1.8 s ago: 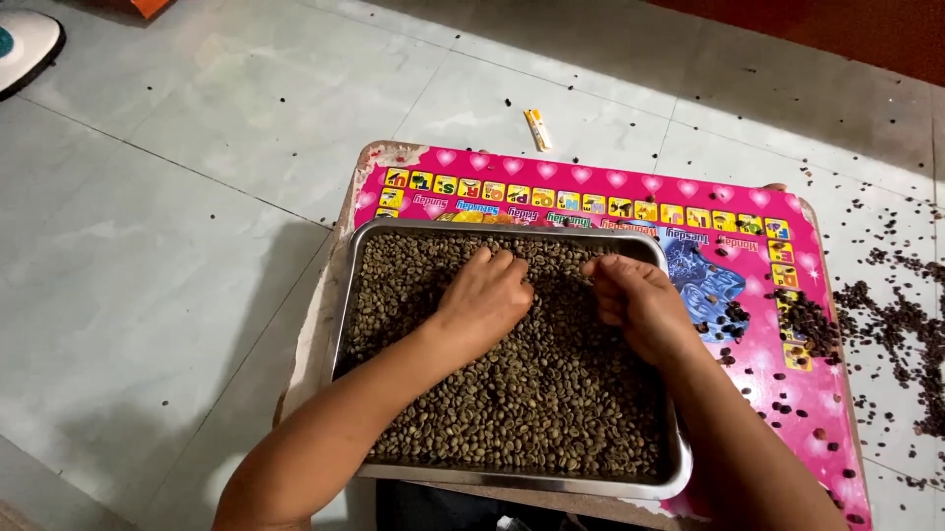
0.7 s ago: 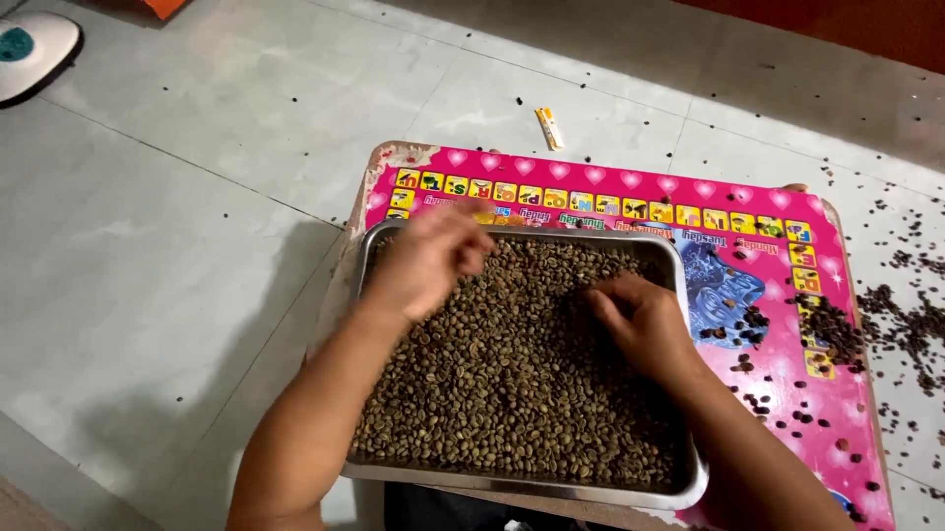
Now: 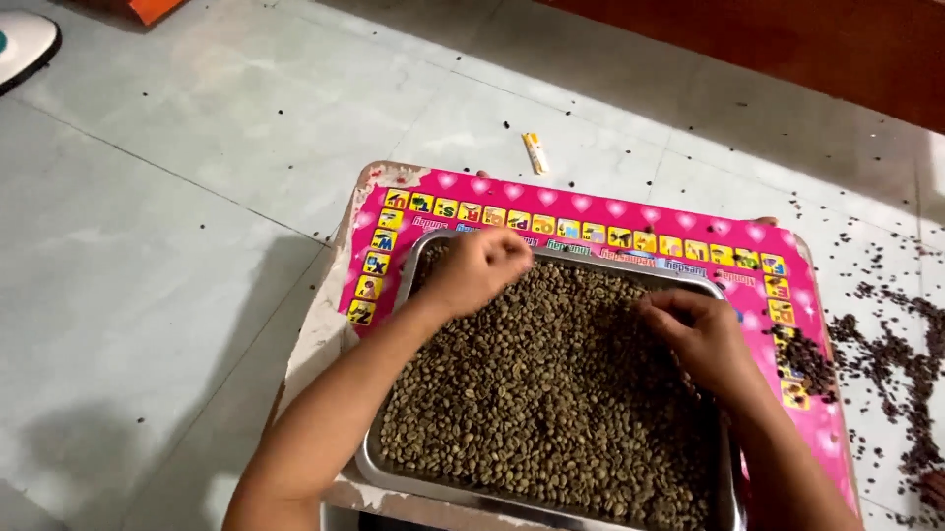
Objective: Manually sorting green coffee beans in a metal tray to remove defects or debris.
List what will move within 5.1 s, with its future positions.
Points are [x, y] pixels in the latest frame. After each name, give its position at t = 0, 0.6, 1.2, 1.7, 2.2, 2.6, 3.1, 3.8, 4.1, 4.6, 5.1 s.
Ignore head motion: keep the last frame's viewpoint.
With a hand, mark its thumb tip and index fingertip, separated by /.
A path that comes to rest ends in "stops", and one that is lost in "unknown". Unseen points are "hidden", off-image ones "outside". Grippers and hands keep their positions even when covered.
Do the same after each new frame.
left hand: [527, 261]/[528, 255] [534, 280]/[539, 283] [479, 375]/[486, 367] [482, 298]/[482, 306] [490, 319]/[489, 329] [475, 361]/[483, 356] [451, 294]/[462, 301] [473, 317]/[476, 311] [476, 322]/[482, 317] [429, 263]/[437, 273] [469, 305]/[475, 299]
right hand: [646, 323]/[639, 315] [549, 322]/[540, 309] [636, 319]/[633, 323] [617, 331]/[594, 337] [542, 380]/[531, 365] [591, 343]/[582, 337] [598, 300]/[553, 319] [505, 326]/[498, 314] [549, 278]/[540, 280] [506, 318]/[499, 305] [513, 317]/[504, 306]

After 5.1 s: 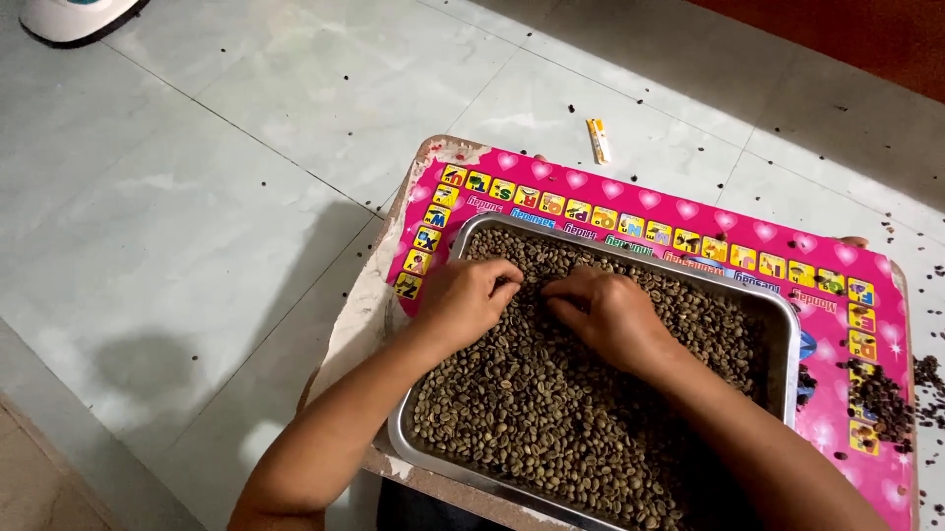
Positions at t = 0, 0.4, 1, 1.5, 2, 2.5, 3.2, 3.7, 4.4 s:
left hand: [510, 289]/[516, 284] [509, 289]/[510, 286] [475, 231]/[472, 281] [482, 246]/[499, 250] [489, 305]/[498, 301] [485, 265]/[487, 268] [510, 297]/[511, 325] [470, 275]/[492, 302] [481, 366]/[486, 358]
right hand: [554, 307]/[546, 294] [549, 305]/[542, 298] [582, 273]/[569, 286] [536, 308]/[528, 300] [552, 293]/[544, 287] [570, 271]/[558, 270] [564, 309]/[554, 301] [524, 334]/[521, 325] [523, 330]/[518, 319]

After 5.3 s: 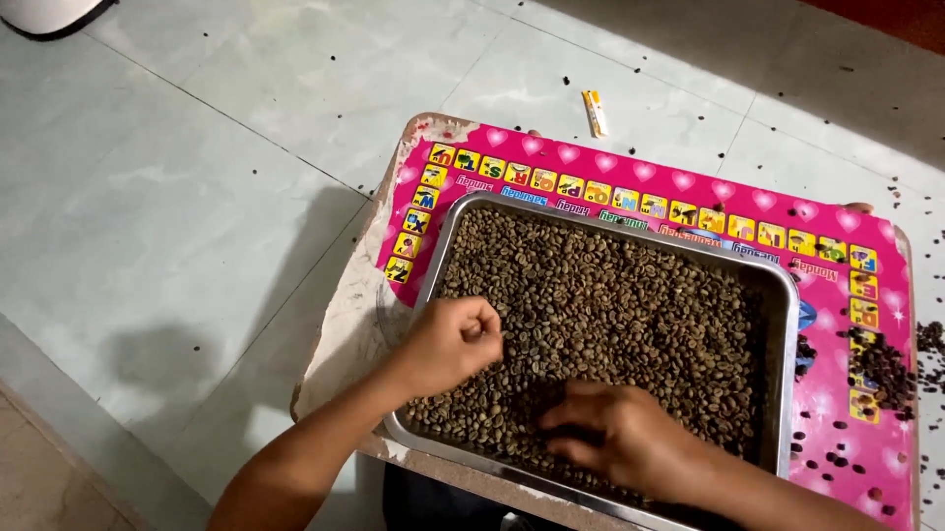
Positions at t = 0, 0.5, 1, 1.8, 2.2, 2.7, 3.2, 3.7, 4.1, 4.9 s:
handful of dark defective coffee beans: hidden hidden hidden [551, 392] [627, 378] [739, 389] hidden hidden hidden hidden
left hand: [489, 340]/[487, 343] [466, 307]/[459, 339] [470, 384]/[457, 364] [536, 342]/[556, 364] [568, 346]/[599, 342] [604, 419]/[626, 380] [453, 329]/[464, 306] [510, 394]/[488, 286] [596, 393]/[635, 336] [557, 339]/[565, 337]
right hand: [560, 440]/[549, 431] [554, 433]/[548, 426] [549, 434]/[544, 430] [569, 336]/[533, 357] [638, 341]/[589, 343] [745, 361]/[708, 350] [838, 364]/[822, 340] [591, 434]/[602, 326] [664, 397]/[642, 308] [651, 366]/[633, 351]

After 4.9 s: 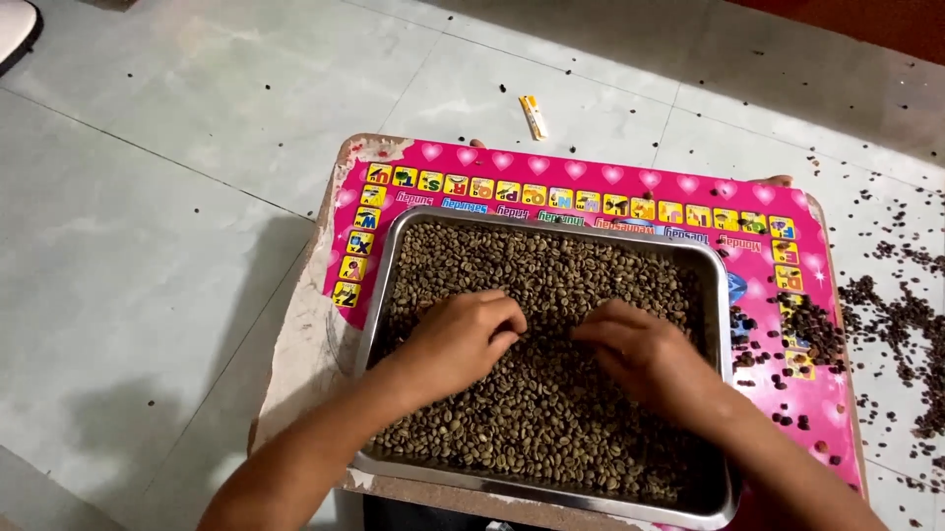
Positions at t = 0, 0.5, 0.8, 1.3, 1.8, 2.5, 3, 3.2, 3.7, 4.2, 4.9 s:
left hand: [505, 336]/[512, 334] [519, 328]/[531, 324] [537, 328]/[546, 325] [527, 308]/[527, 304] [472, 257]/[478, 253] [491, 273]/[498, 263] [485, 256]/[484, 266] [477, 259]/[471, 271] [468, 232]/[481, 249] [470, 267]/[490, 223] [485, 259]/[504, 226]
right hand: [598, 350]/[579, 337] [622, 328]/[607, 323] [636, 321]/[614, 322] [608, 319]/[595, 310] [615, 273]/[611, 273] [673, 242]/[602, 260] [647, 268]/[633, 262] [602, 307]/[590, 291] [580, 306]/[570, 293] [595, 306]/[583, 298] [590, 298]/[580, 281]

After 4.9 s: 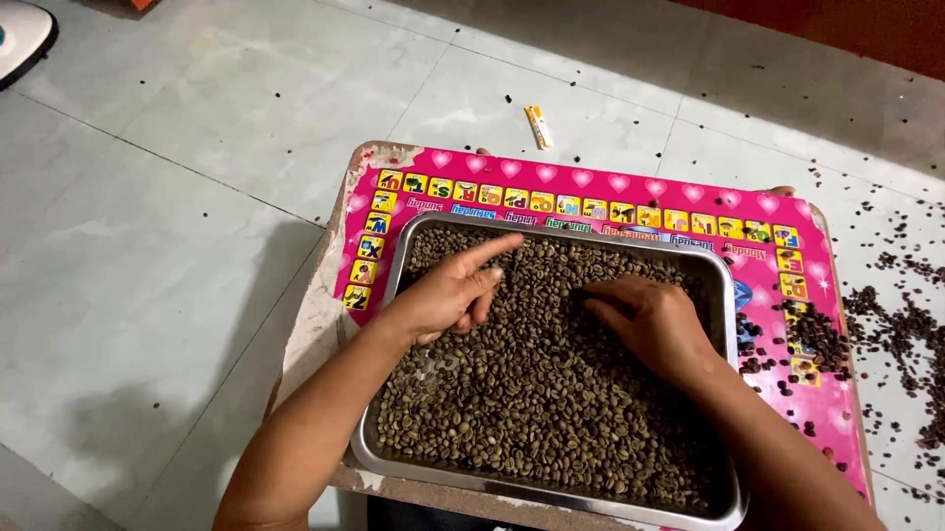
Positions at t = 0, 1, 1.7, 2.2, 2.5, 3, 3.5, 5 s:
left hand: [495, 267]/[513, 236] [488, 248]/[508, 257] [530, 288]/[535, 286] [512, 263]/[515, 259] [523, 282]/[533, 279] [512, 277]/[511, 280] [460, 335]/[485, 329] [449, 353]/[467, 343]
right hand: [595, 306]/[585, 290] [563, 287]/[559, 276] [559, 266]/[553, 256] [554, 269]/[549, 261] [610, 235]/[602, 229] [619, 261]/[603, 256] [616, 387]/[607, 385] [669, 344]/[661, 325]

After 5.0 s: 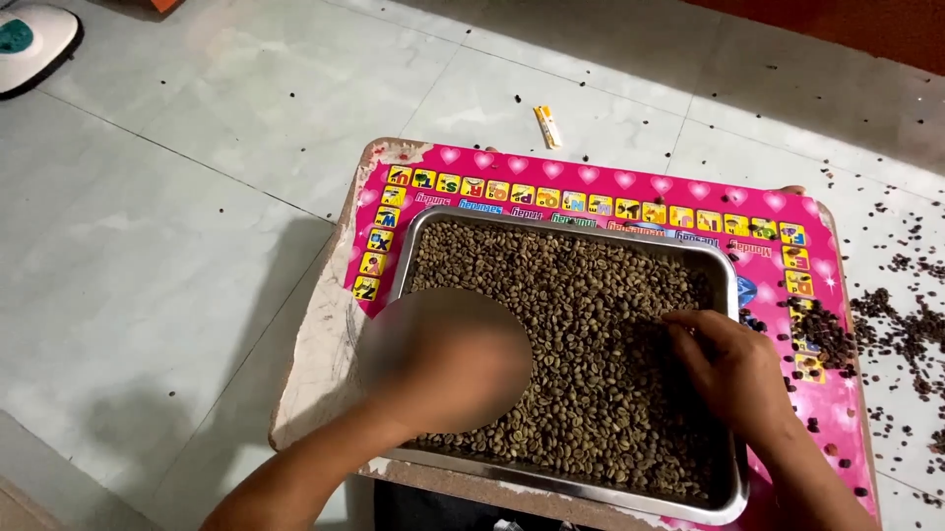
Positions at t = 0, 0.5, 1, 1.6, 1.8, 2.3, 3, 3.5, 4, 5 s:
left hand: [458, 344]/[476, 335] [516, 358]/[518, 358] [521, 297]/[530, 328] [529, 334]/[538, 334] [529, 340]/[535, 333] [540, 319]/[532, 333] [544, 312]/[562, 324] [581, 321]/[591, 324] [675, 346]/[697, 320] [522, 435]/[527, 378]
right hand: [678, 335]/[669, 316] [671, 337]/[656, 322] [622, 354]/[606, 339] [613, 321]/[602, 307] [619, 320]/[606, 308] [602, 355]/[590, 341] [611, 346]/[604, 340] [650, 326]/[638, 315] [660, 312]/[618, 318] [743, 434]/[746, 381]

